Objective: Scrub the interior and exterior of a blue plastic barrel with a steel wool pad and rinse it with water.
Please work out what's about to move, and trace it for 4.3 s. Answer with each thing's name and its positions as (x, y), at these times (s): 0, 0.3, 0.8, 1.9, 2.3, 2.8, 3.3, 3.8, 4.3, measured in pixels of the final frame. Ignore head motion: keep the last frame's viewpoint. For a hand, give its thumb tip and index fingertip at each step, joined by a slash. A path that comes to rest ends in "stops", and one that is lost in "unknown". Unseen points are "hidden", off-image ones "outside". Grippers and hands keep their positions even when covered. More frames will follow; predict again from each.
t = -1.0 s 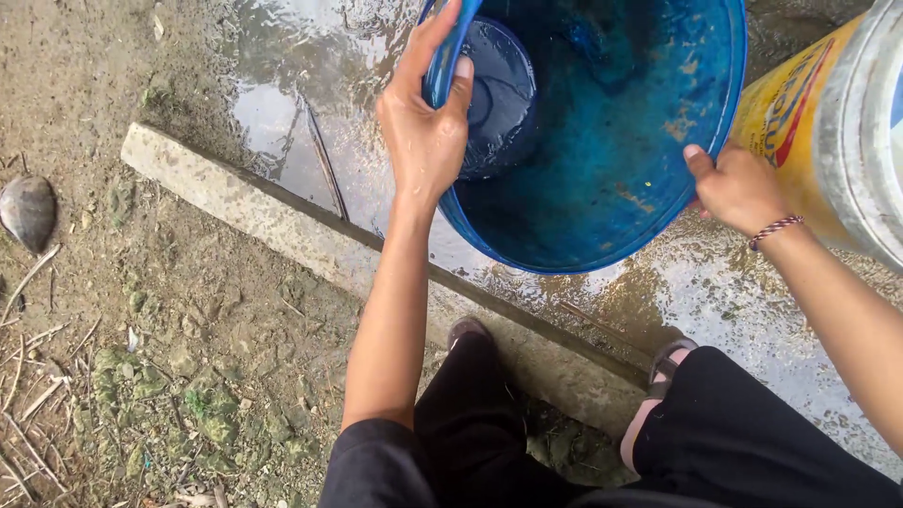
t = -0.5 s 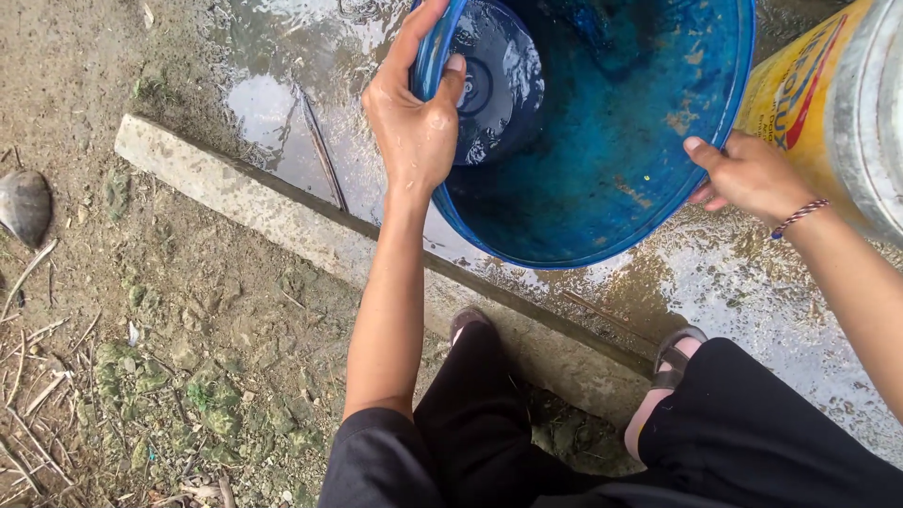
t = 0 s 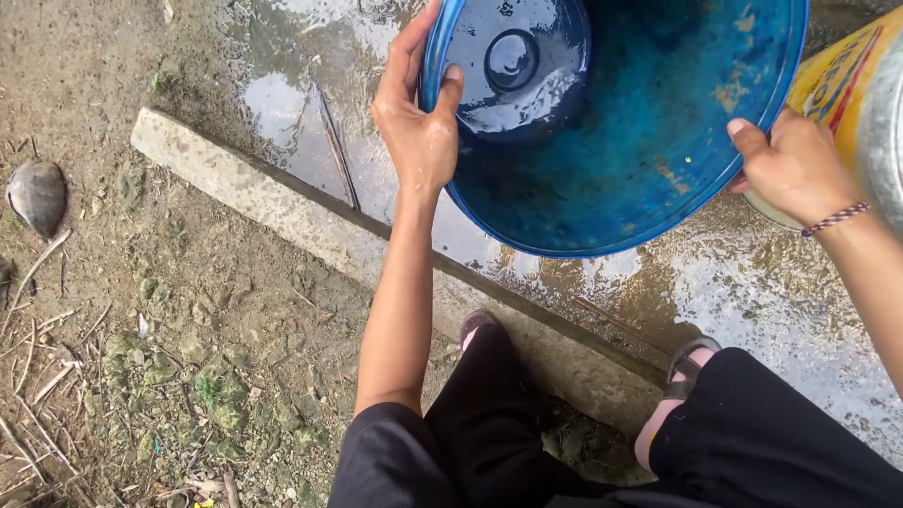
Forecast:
blue plastic barrel: (600, 92) (610, 90) (614, 99) (589, 112) (590, 115) (586, 115) (591, 123) (598, 127) (604, 132)
left hand: (456, 70)/(430, 9) (461, 70)/(440, 15) (471, 62)/(441, 9) (437, 48)/(421, 24) (439, 47)/(424, 23) (441, 50)/(425, 21) (438, 49)/(426, 26) (438, 51)/(430, 35) (438, 46)/(434, 37)
right hand: (733, 124)/(746, 135) (731, 132)/(749, 136) (729, 140)/(745, 152) (745, 117)/(764, 131) (745, 118)/(759, 128) (738, 125)/(751, 131) (747, 124)/(759, 141) (757, 119)/(758, 135) (769, 113)/(766, 125)

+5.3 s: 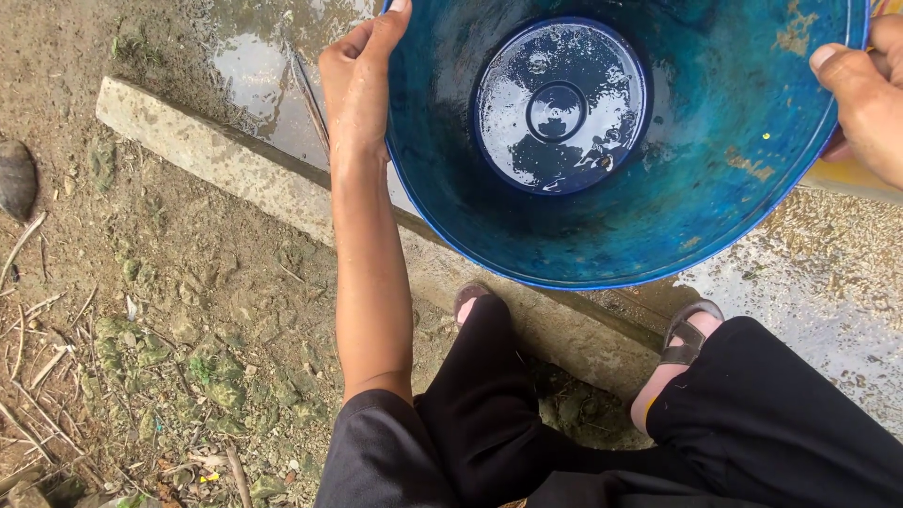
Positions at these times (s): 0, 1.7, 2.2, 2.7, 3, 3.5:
blue plastic barrel: (618, 110) (533, 41) (513, 69) (527, 65) (500, 63) (498, 60)
left hand: (399, 10)/(412, 23) (555, 193)/(556, 112) (558, 201)/(539, 118) (474, 222)/(446, 172) (475, 218)/(446, 161) (453, 222)/(427, 167)

